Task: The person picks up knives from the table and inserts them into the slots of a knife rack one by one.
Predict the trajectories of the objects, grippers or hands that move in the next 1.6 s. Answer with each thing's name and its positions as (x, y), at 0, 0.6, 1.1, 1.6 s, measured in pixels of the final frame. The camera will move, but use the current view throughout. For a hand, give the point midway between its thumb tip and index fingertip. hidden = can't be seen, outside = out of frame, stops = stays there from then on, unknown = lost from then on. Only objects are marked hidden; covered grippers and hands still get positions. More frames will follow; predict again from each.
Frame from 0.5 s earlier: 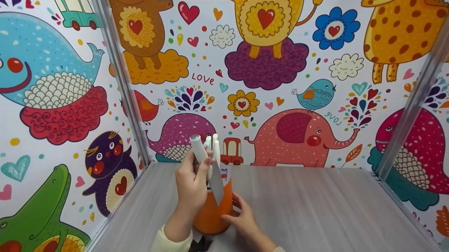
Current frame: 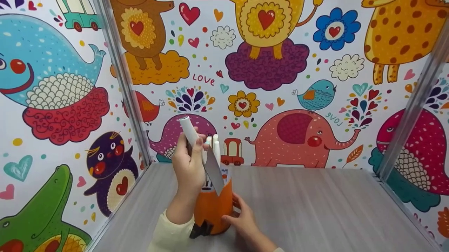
white-handled kitchen knife: (203, 155) (208, 148) (208, 151) (211, 164)
left hand: (200, 137) (209, 130) (210, 132) (212, 146)

